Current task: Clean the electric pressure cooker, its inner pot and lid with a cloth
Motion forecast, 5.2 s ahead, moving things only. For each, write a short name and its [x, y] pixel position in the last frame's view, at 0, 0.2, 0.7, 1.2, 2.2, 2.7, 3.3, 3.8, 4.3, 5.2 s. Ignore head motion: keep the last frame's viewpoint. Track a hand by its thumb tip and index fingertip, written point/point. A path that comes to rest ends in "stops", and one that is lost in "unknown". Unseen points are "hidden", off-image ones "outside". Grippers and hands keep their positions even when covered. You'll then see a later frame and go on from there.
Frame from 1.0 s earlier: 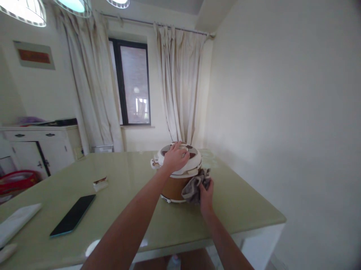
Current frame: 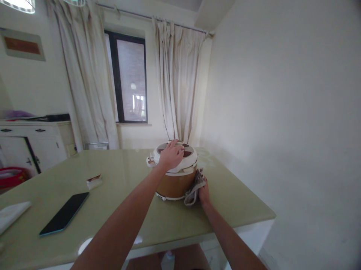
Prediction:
grey patterned cloth: [197, 173] [197, 179] [195, 157] [194, 166] [201, 158] [194, 165] [195, 186] [167, 192] [171, 190] [185, 178]

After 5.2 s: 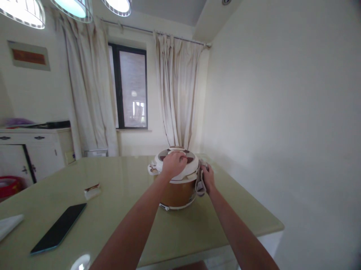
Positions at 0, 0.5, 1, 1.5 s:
grey patterned cloth: [187, 186] [197, 177] [171, 191] [145, 198]
left hand: [184, 157]/[187, 157] [181, 151]/[182, 147] [175, 187]/[157, 166] [151, 195]/[144, 185]

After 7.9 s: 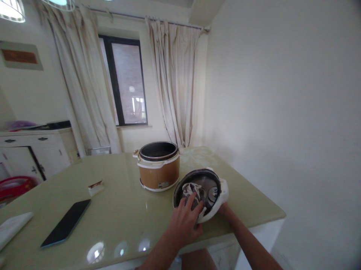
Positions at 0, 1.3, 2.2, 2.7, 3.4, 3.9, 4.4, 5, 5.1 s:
grey patterned cloth: [192, 195] [208, 201] [205, 184] [186, 198] [205, 187] [200, 200] [198, 207] [183, 193] [183, 189]
round pressure cooker lid: [199, 194] [198, 196] [193, 194] stops
left hand: [195, 223]/[202, 201] [208, 211]/[209, 198] [209, 192]/[208, 181] [184, 203]/[186, 193] [208, 188]/[207, 179] [202, 207]/[202, 196] [197, 217]/[199, 203] [179, 193]/[184, 192] [180, 186]/[185, 187]
right hand: [208, 184]/[208, 181] [223, 189]/[221, 183] [217, 194]/[218, 184] [215, 195]/[216, 185] stops

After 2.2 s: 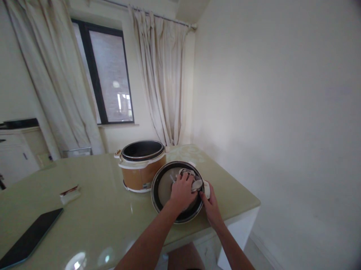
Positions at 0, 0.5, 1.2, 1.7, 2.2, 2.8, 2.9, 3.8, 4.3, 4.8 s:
grey patterned cloth: [190, 181] [171, 197] [190, 184] [186, 197] [183, 205] [168, 193] [169, 188] [178, 202] [187, 189] [171, 194]
left hand: [194, 189]/[194, 178] [169, 202]/[172, 192] [193, 185]/[193, 176] [187, 204]/[188, 194] [182, 215]/[185, 201] [164, 193]/[169, 191] [165, 185]/[170, 186] [176, 208]/[182, 199] [189, 191]/[191, 181] [166, 199]/[172, 189]

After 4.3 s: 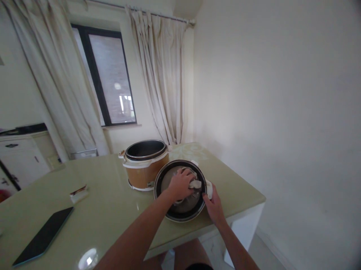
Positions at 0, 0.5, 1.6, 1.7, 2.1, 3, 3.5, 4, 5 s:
grey patterned cloth: [190, 186] [174, 191] [178, 181] [182, 177] [188, 189] [174, 198] [184, 178] [192, 189] [184, 204]
left hand: [192, 188]/[193, 178] [170, 196]/[175, 187] [176, 183]/[179, 174] [184, 180]/[184, 169] [192, 195]/[193, 188] [167, 202]/[177, 195] [185, 179]/[187, 170] [195, 189]/[194, 186] [184, 211]/[190, 197]

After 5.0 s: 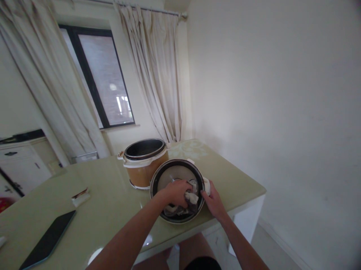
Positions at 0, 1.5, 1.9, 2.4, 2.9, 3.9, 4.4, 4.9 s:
grey patterned cloth: [186, 201] [184, 201] [184, 183] [189, 192] [184, 207] [167, 201] [177, 188] [181, 170]
left hand: [185, 209]/[191, 194] [186, 207]/[191, 192] [188, 186]/[190, 172] [192, 197]/[196, 186] [185, 214]/[191, 199] [155, 186]/[151, 180] [158, 191]/[154, 181] [156, 191]/[155, 181]
right hand: [202, 190]/[202, 179] [201, 191]/[201, 180] [202, 190]/[202, 179] [201, 191]/[202, 180] [202, 191]/[202, 180] [166, 212]/[172, 193] [170, 198]/[166, 189] [181, 170]/[182, 162]

